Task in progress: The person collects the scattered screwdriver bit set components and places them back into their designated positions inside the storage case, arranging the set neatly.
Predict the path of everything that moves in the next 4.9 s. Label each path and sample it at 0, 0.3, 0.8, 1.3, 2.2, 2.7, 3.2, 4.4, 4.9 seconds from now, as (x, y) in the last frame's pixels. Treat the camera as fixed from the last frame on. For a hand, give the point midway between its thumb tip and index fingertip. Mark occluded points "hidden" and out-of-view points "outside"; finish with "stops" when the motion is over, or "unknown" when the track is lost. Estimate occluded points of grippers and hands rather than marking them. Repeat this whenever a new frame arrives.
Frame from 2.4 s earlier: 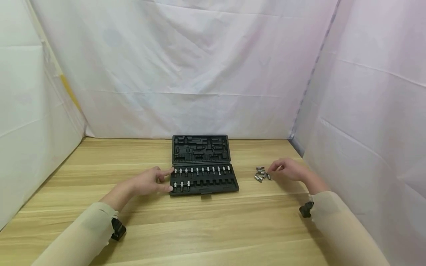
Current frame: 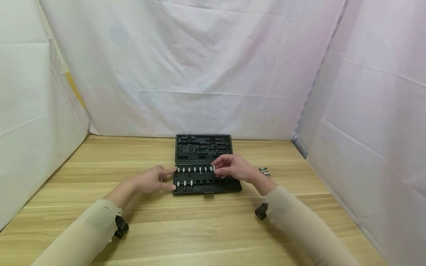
silver socket screwdriver bit: (214, 169) (204, 174) (198, 179) (198, 183) stops
right hand: (214, 169) (203, 174) (197, 180) (197, 183) (195, 181) (194, 182) (200, 177) (264, 168) (264, 168)

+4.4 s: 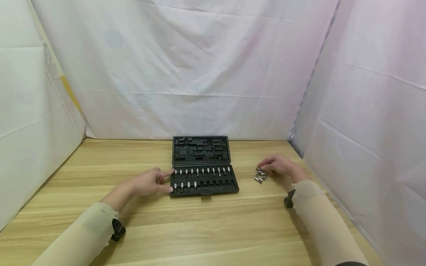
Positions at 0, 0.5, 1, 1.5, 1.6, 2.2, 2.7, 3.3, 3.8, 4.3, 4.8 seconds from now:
silver socket screwdriver bit: (260, 169) (260, 169) (257, 159) (241, 160) (237, 162) (222, 166) (209, 172) (202, 180) (202, 183) stops
right hand: (261, 169) (261, 169) (258, 160) (241, 160) (237, 162) (221, 167) (208, 173) (201, 181) (201, 185) (199, 181) (199, 182)

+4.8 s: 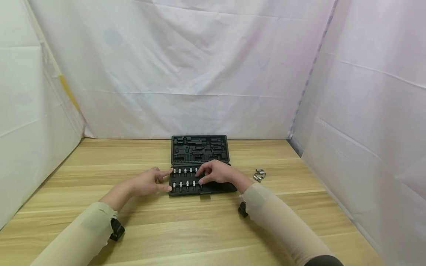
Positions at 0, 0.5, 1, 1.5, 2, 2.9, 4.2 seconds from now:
right hand: (197, 181) (197, 182) (197, 181) (214, 172) (253, 167) (258, 170) (254, 168)

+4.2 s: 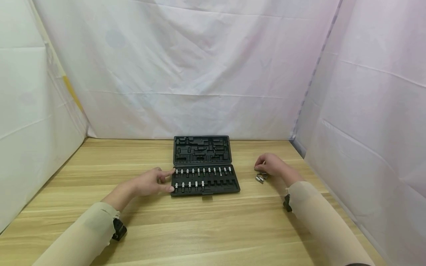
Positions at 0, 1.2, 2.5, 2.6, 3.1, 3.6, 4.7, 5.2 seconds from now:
silver socket screwdriver bit: (258, 168) (223, 168) (209, 183) stops
right hand: (257, 169) (223, 169) (207, 181) (207, 181) (206, 182) (207, 181) (260, 169) (264, 173)

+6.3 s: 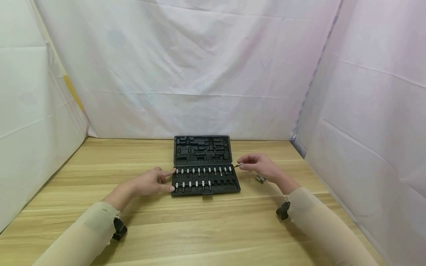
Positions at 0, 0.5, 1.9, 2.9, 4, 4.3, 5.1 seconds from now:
silver socket screwdriver bit: (238, 165) (229, 168) (216, 182) stops
right hand: (240, 165) (229, 166) (214, 182) (212, 180) (223, 170) (247, 166) (268, 179)

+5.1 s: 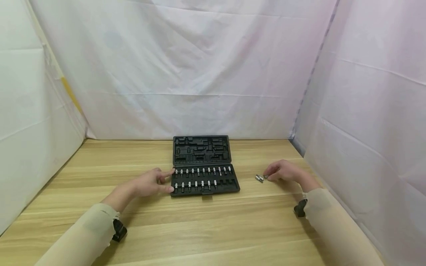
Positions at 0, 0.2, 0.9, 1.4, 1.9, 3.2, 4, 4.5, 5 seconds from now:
silver socket screwdriver bit: (266, 177) (267, 174) (240, 169) (228, 176) (221, 180) stops
right hand: (267, 179) (269, 175) (241, 170) (227, 177) (222, 181) (220, 180) (230, 173) (259, 175) (263, 180)

